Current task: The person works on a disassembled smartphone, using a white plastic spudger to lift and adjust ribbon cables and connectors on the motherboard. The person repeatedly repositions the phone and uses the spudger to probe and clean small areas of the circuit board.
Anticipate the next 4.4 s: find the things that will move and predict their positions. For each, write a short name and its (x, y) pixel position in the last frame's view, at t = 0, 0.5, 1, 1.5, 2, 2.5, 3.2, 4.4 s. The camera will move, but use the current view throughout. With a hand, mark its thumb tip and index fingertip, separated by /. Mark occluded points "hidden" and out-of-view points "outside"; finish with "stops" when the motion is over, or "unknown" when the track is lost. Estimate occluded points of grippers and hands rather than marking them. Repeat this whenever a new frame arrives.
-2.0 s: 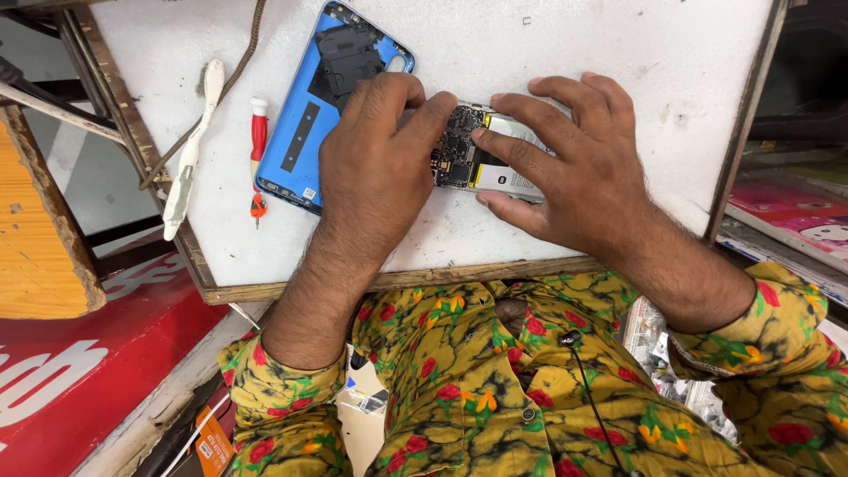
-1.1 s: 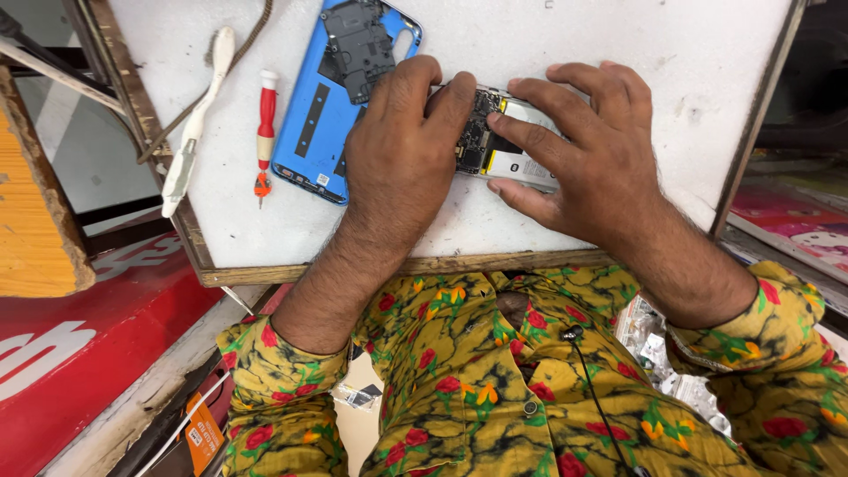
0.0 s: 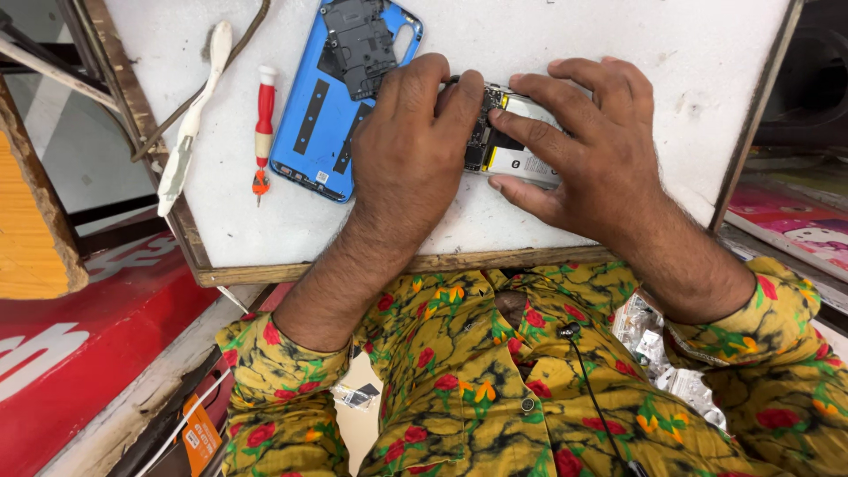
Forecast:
left hand: (456, 103)/(467, 73) (453, 105)/(461, 75) (456, 111)/(466, 76) (451, 179)/(454, 148) (480, 154)/(481, 118) (482, 155)/(481, 116) (485, 149)/(483, 115) (484, 142)/(483, 118)
right hand: (500, 183)/(506, 122) (500, 183)/(505, 125) (497, 182)/(501, 123) (529, 151)/(523, 108) (524, 152)/(517, 125) (526, 156)/(515, 126) (521, 154)/(510, 122) (530, 152)/(516, 125)

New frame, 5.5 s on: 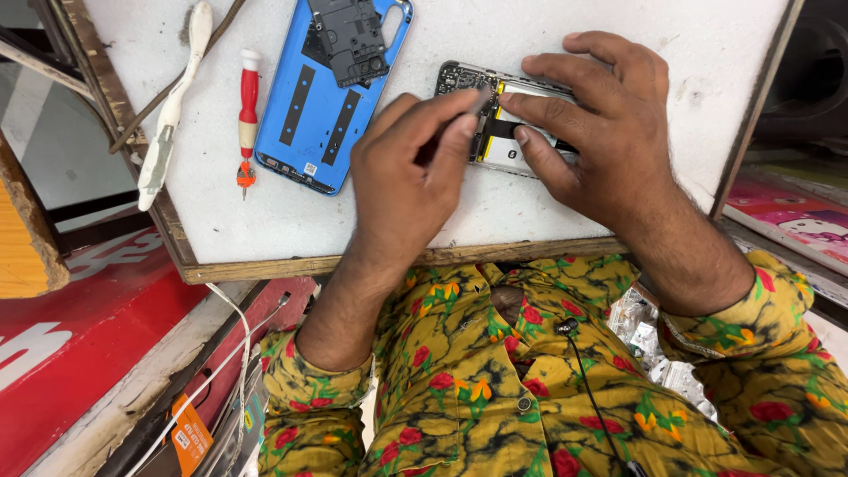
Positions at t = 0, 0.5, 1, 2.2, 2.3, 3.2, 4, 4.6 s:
left hand: (470, 119)/(471, 85) (417, 128)/(422, 96) (448, 114)/(442, 94) (452, 114)/(449, 82) (453, 114)/(450, 82) (451, 113)/(447, 81) (455, 108)/(452, 78) (450, 105)/(449, 74)
right hand: (531, 132)/(517, 106) (524, 148)/(516, 108) stops

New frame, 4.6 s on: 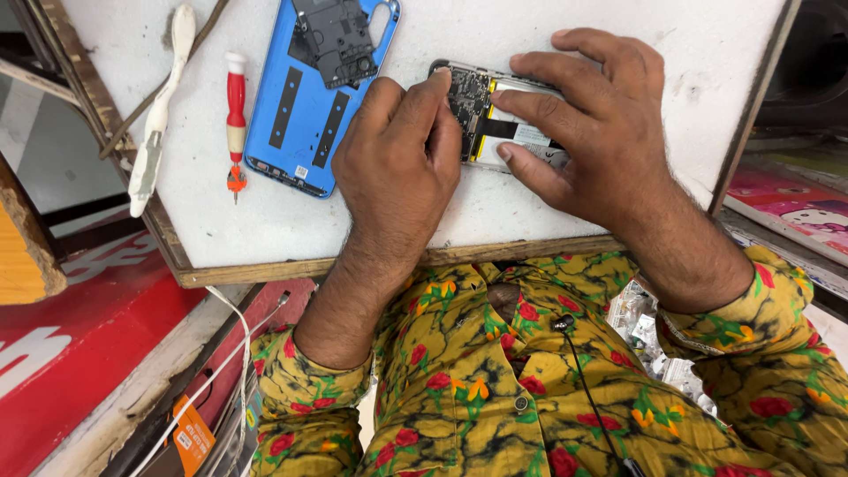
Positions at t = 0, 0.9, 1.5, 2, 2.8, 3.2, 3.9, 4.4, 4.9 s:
white toothbrush: (159, 110) (159, 110) (159, 110) (159, 110) (159, 110) (159, 110) (142, 105) (399, 152) (402, 152)
thin metal blade: hidden hidden hidden (423, 207) (420, 206) (424, 184) (413, 174) stops
left hand: (443, 103)/(442, 72) (441, 104)/(442, 71) (429, 123)/(417, 89) (422, 210)/(409, 203) (423, 208)/(418, 199) (426, 188)/(418, 175) (164, 142)/(135, 110) (401, 192)/(396, 135) (403, 195)/(403, 143)
right hand: (518, 149)/(511, 103) (516, 148)/(509, 105) (514, 150)/(508, 96) (461, 187)/(448, 106) (487, 149)/(511, 23) (489, 147)/(493, 62) (484, 175)/(490, 59) (480, 167)/(492, 52) (475, 167)/(487, 55)

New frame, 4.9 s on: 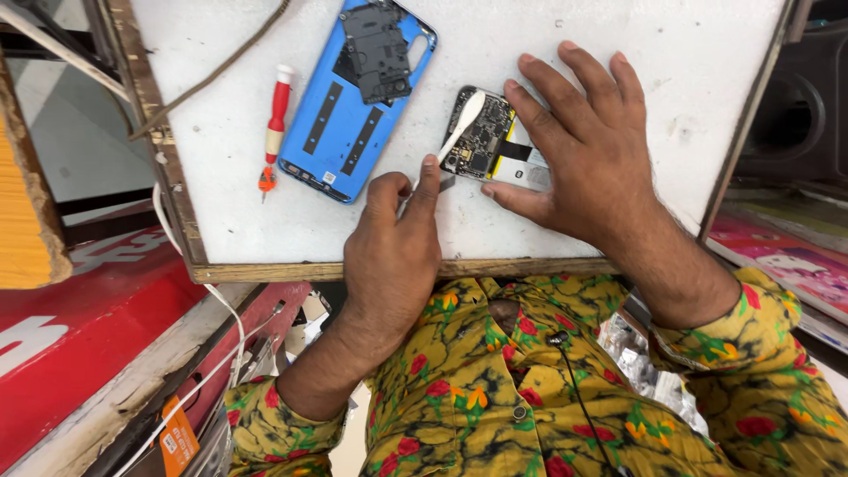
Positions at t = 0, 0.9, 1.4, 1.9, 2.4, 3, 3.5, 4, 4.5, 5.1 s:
opened smartphone with exposed motherboard: (523, 147) (527, 161) (524, 158) (523, 170) stops
white toothbrush: (431, 167) (461, 90) (438, 100) stops
left hand: (422, 209)/(428, 160) (432, 153)/(439, 110) (429, 236)/(433, 212) (447, 175)/(455, 148) (442, 172)/(463, 143) (461, 169)/(470, 140) (465, 171)/(475, 143) (471, 171)/(479, 144) (459, 170)/(471, 140) (409, 203)/(415, 185)
right hand: (490, 188)/(511, 89) (519, 207)/(510, 122) (501, 201)/(499, 110) (502, 210)/(486, 128) (508, 208)/(489, 130) (508, 212)/(490, 127) (507, 211)/(496, 132) (510, 209)/(494, 129) (508, 208)/(496, 131) (501, 214)/(474, 147)

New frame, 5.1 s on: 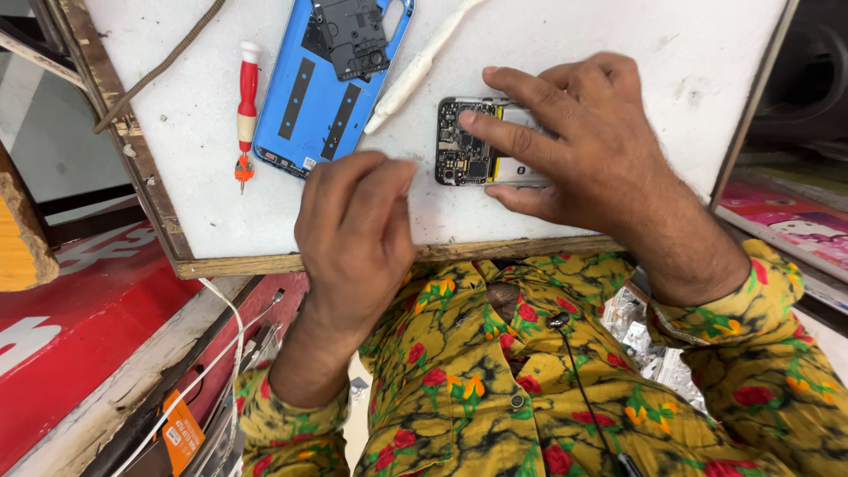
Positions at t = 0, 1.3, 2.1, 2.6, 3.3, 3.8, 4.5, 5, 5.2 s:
opened smartphone with exposed motherboard: (519, 142) (514, 78) (515, 88) (515, 88) (520, 85) (525, 82) stops
left hand: (398, 186)/(402, 166) (501, 91)/(502, 66) (519, 85)/(532, 44) (520, 96)/(531, 49) (526, 83)/(533, 47) (528, 87)/(528, 52) (525, 94)/(523, 74) stops
right hand: (499, 193)/(466, 121) (580, 57)/(542, 57) (573, 57)/(544, 73) (575, 59)/(541, 76) (581, 56)/(545, 74) (586, 57)/(557, 67) (586, 60)/(557, 73) (588, 66)/(557, 75) (588, 62)/(560, 69)

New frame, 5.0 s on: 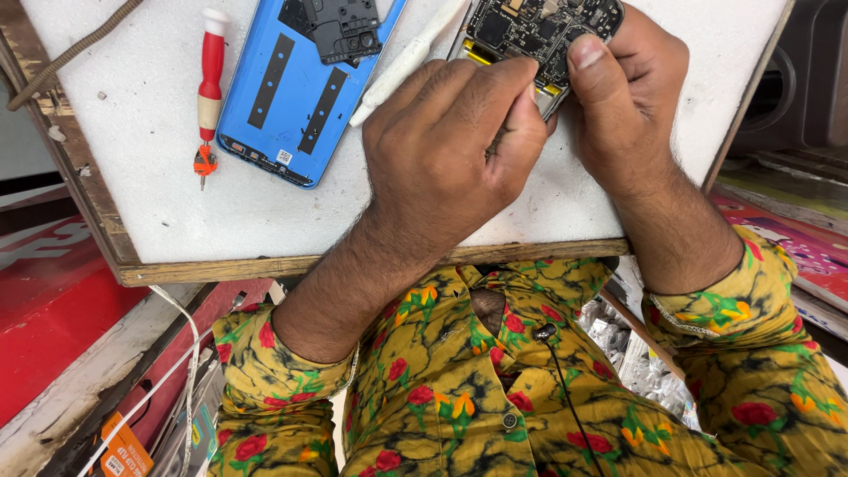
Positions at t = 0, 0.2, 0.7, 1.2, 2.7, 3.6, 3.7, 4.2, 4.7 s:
left hand: (527, 88)/(529, 60) (532, 84)/(529, 60) (546, 63)/(543, 30) (537, 72)/(537, 41) (531, 80)/(528, 55) (526, 92)/(528, 69) stops

